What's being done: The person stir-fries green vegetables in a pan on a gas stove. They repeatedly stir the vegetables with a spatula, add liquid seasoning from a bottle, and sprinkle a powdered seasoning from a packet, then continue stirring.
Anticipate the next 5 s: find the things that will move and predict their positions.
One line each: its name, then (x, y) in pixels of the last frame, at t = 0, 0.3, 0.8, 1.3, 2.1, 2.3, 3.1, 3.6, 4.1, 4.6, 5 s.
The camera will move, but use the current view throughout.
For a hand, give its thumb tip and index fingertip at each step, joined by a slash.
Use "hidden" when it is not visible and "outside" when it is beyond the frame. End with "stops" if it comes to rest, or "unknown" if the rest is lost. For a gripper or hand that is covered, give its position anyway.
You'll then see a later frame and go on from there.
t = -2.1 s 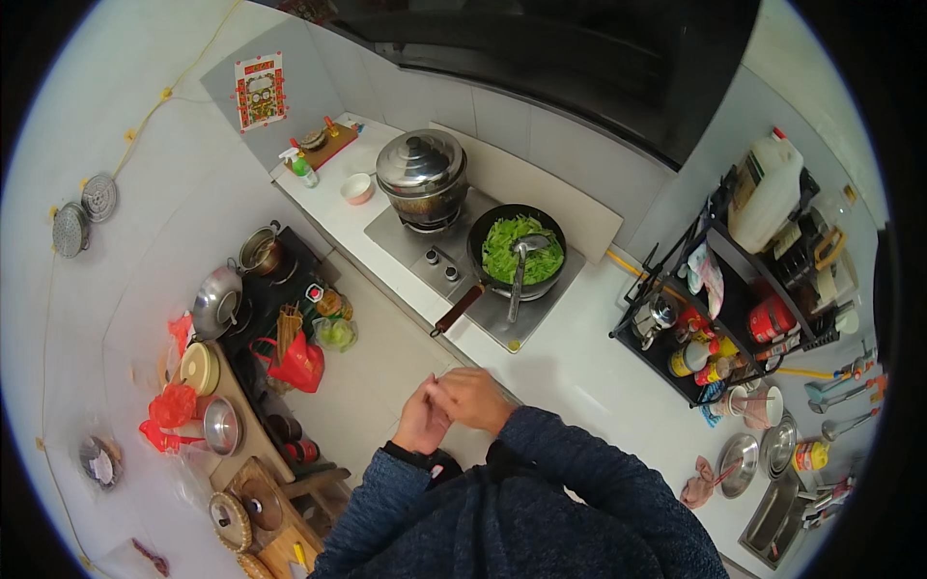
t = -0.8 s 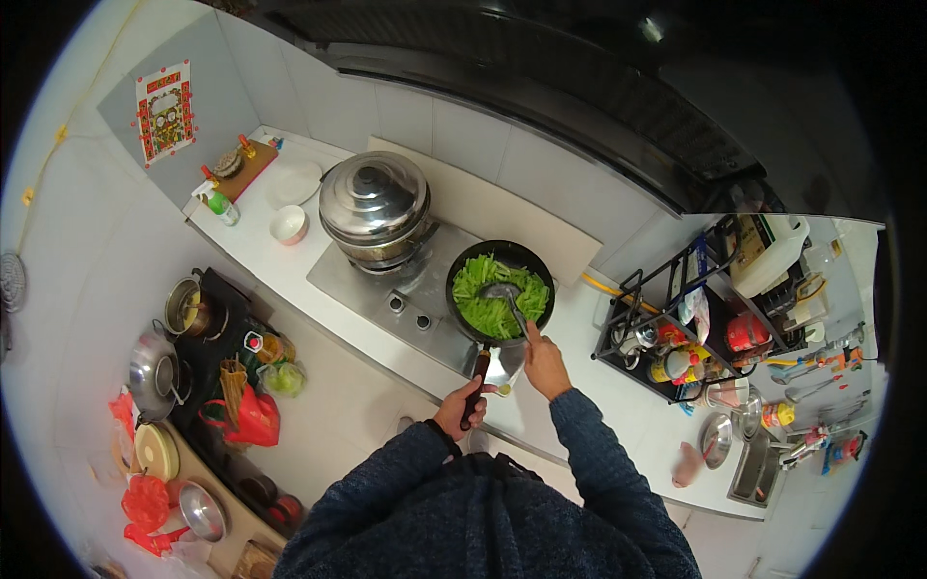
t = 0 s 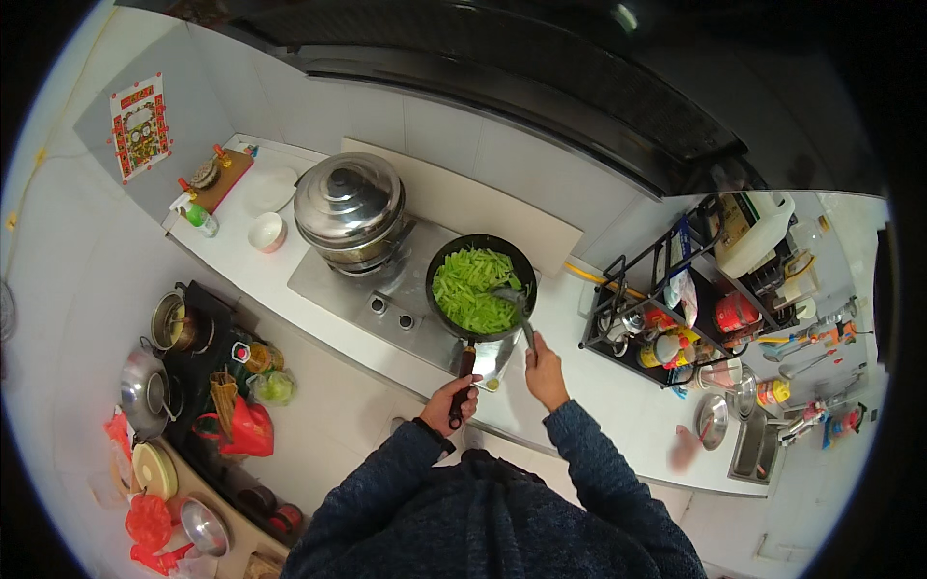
black frying pan with brown handle: (481, 287) (485, 307) (492, 312) (493, 288) (481, 293) (481, 293) (482, 288) (486, 277) (477, 287) stops
metal spatula: (523, 314) (530, 312) (554, 315) (549, 309) (507, 332) (500, 298) (546, 313) (551, 313) (529, 304) (491, 309) (489, 322)
sliced green vegetables: (475, 289) (479, 302) (491, 305) (492, 286) (480, 294) (477, 293) (483, 283) (486, 272) (476, 290) stops
left hand: (467, 376)/(480, 379) (495, 390)/(480, 397) (496, 392)/(484, 399) (482, 376)/(475, 379) (477, 387)/(468, 393) (477, 387)/(475, 390) (495, 380)/(481, 388) (490, 367)/(476, 376) (467, 385)/(460, 384) (436, 379)/(444, 389) (375, 391)/(382, 408)
right hand: (530, 352)/(537, 331) (542, 365)/(549, 343) (558, 369)/(569, 345) (552, 361)/(561, 338) (533, 369)/(531, 345) (513, 335)/(515, 308) (549, 371)/(560, 346) (550, 371)/(562, 347) (530, 351)/(542, 326) (495, 357)/(506, 330) (506, 387)/(536, 366)

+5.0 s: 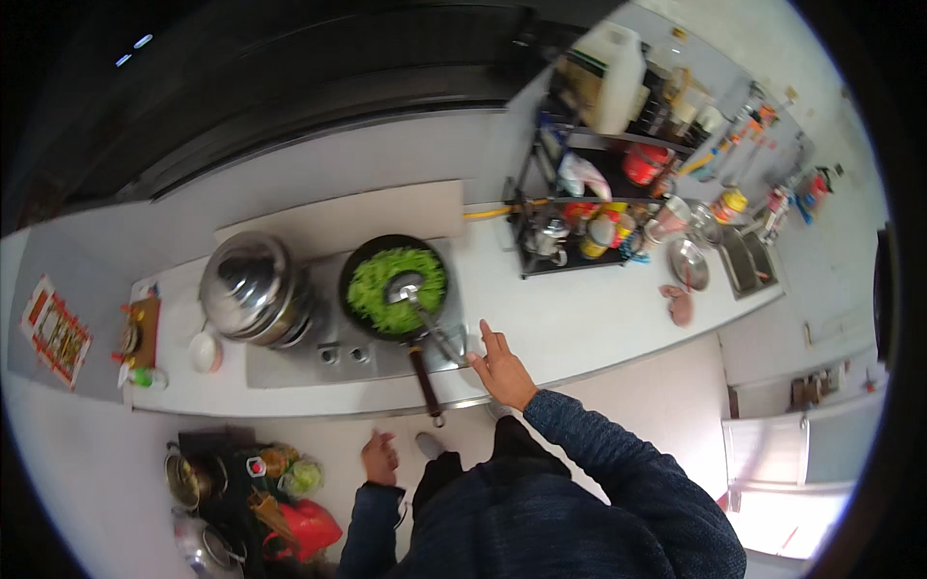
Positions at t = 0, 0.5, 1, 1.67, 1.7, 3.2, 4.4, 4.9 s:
left hand: (373, 429)/(389, 439) (401, 504)/(394, 513) (386, 483)/(407, 482) (404, 492)/(422, 491) (401, 492)/(421, 491) (412, 491)/(424, 494) (414, 501)/(433, 501) (415, 499)/(429, 499)
right hand: (473, 357)/(487, 322) (620, 296)/(613, 293) (633, 276)/(622, 276) (628, 280)/(618, 279) (627, 280)/(618, 279) (623, 283)/(613, 282) (619, 277)/(610, 278) (617, 278)/(607, 278)

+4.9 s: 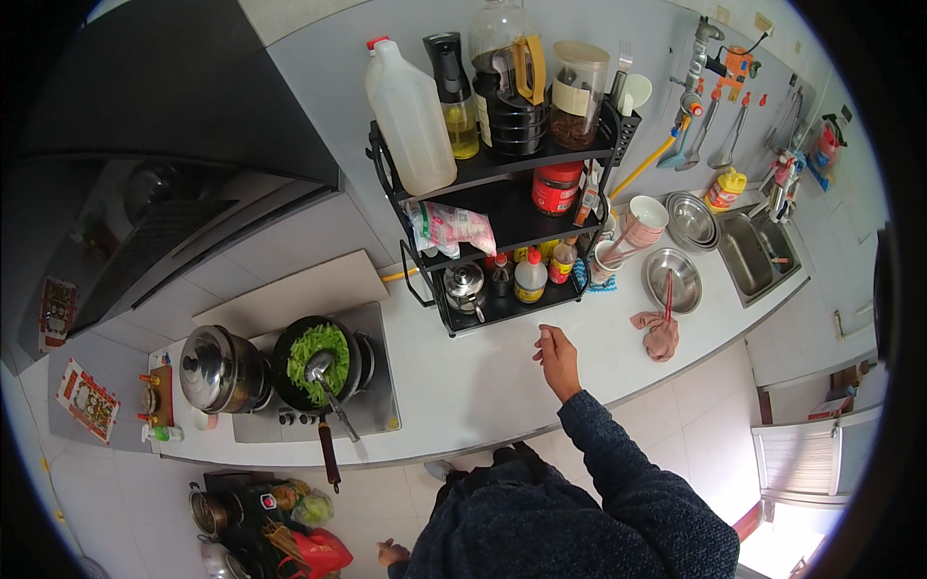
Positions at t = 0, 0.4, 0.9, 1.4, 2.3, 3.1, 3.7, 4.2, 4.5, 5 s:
small red-capped bottle with yellow label: (530, 276) (530, 276) (530, 276) (530, 276) (530, 277) (581, 314) (582, 313) (592, 311) stops
left hand: (372, 539)/(391, 538) (373, 540)/(393, 541) (374, 541)/(395, 541) (373, 538)/(391, 540) (372, 562)/(395, 561) (355, 543)/(373, 542) (365, 550)/(385, 548) (368, 551)/(384, 550) (361, 545)/(379, 544) (399, 561)/(415, 556)
right hand: (545, 332)/(539, 329) (546, 333)/(541, 331) (546, 334)/(541, 331) (546, 335)/(540, 332) (529, 280)/(538, 278) (590, 314)/(593, 318) (590, 303)/(597, 286) (564, 280)/(571, 272) (531, 250)/(547, 235) (454, 177)/(497, 137)

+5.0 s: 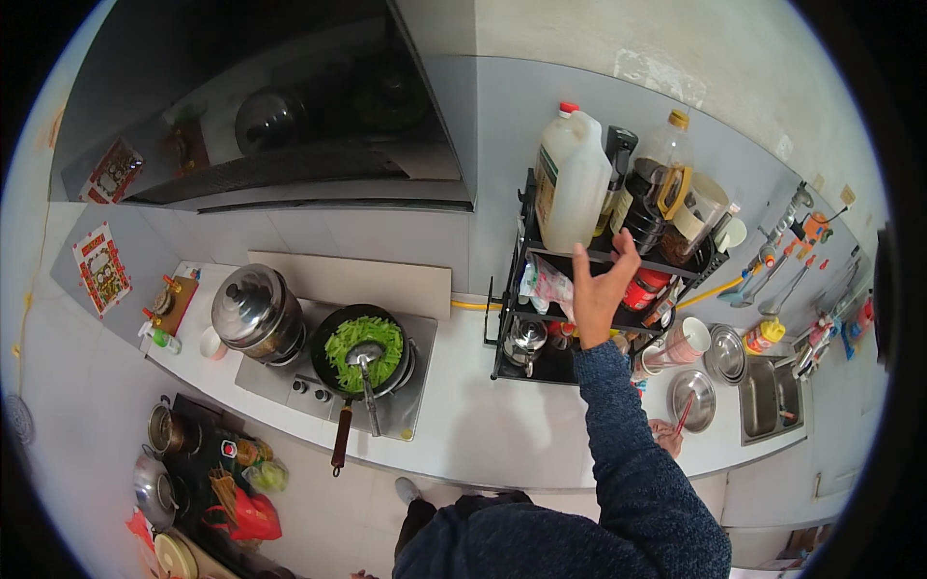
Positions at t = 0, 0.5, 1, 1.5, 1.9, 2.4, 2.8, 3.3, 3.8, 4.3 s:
large soy sauce bottle with yellow cap and handle: (653, 188) (653, 191) (679, 193) (480, 414) (356, 449) (329, 435) (369, 421) (398, 367) (380, 368) (348, 400)
left hand: (340, 560)/(357, 561) (347, 547)/(354, 552) (284, 549)/(291, 553) (370, 445)/(367, 400) (342, 445)/(342, 410) (317, 418)/(313, 401) (304, 378)/(323, 388) (277, 441)/(289, 445) (314, 393)/(312, 374) (332, 358)/(335, 378)
right hand: (582, 248)/(626, 231) (681, 190)/(675, 188) (721, 197)/(708, 202) (522, 409)/(523, 413) (404, 456)/(413, 461) (374, 442)/(389, 450) (389, 406)/(396, 420) (398, 346)/(412, 359) (381, 352)/(397, 362) (376, 402)/(393, 407)

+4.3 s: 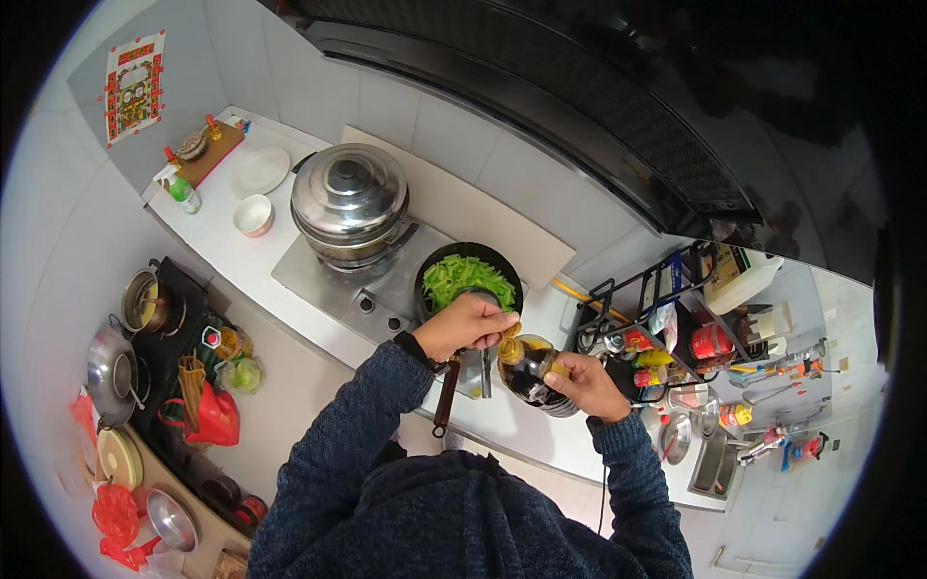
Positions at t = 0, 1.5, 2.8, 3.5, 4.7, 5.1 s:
large soy sauce bottle with yellow cap and handle: (535, 372) (557, 320) (696, 402) (778, 312) (761, 311) (761, 311)
left hand: (513, 317)/(503, 337) (379, 329)/(390, 333) (566, 394)/(568, 387) (384, 438)/(384, 464) (329, 445)/(337, 464) (335, 467)/(338, 489)
right hand: (545, 377)/(556, 385) (584, 310)/(582, 324) (712, 409)/(703, 415) (790, 329)/(783, 324) (612, 409)/(609, 409) (608, 404)/(607, 404)

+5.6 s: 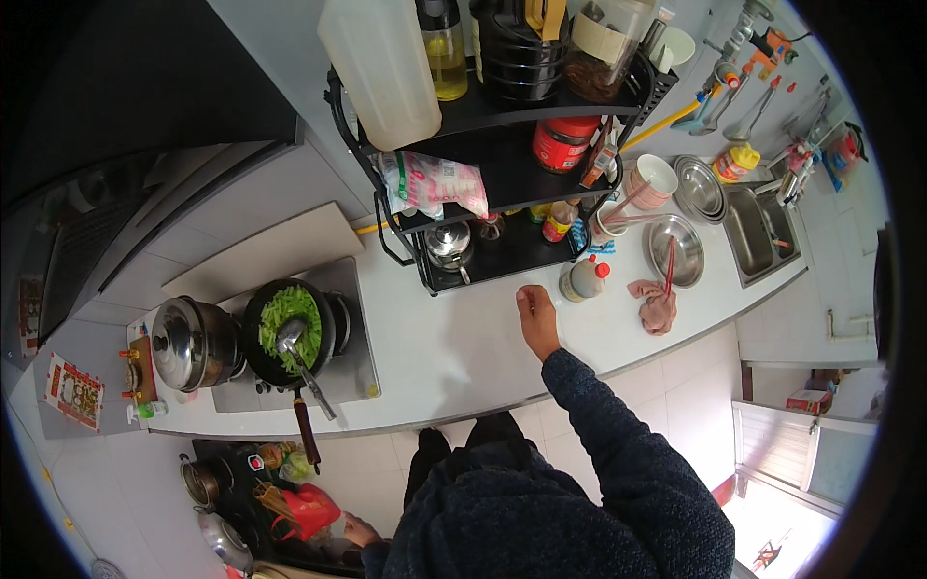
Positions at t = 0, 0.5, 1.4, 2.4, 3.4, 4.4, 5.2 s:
metal spatula: (301, 363) (301, 363) (301, 363) (301, 363) (301, 363) (289, 330) (295, 323)
slim sauce bottle with yellow and red label: (559, 220) (559, 220) (544, 229) (516, 230) stops
left hand: (338, 509)/(358, 525) (339, 511)/(361, 525) (349, 524)/(368, 529) (347, 518)/(368, 531) (329, 493)/(350, 504) (317, 407)/(339, 414) (317, 408)/(339, 414)
right hand: (521, 293)/(523, 291) (524, 297)/(526, 295) (550, 208)/(554, 200) (526, 233)/(543, 213) (383, 374)/(398, 366) (318, 344)/(309, 319) (337, 348)/(321, 319)

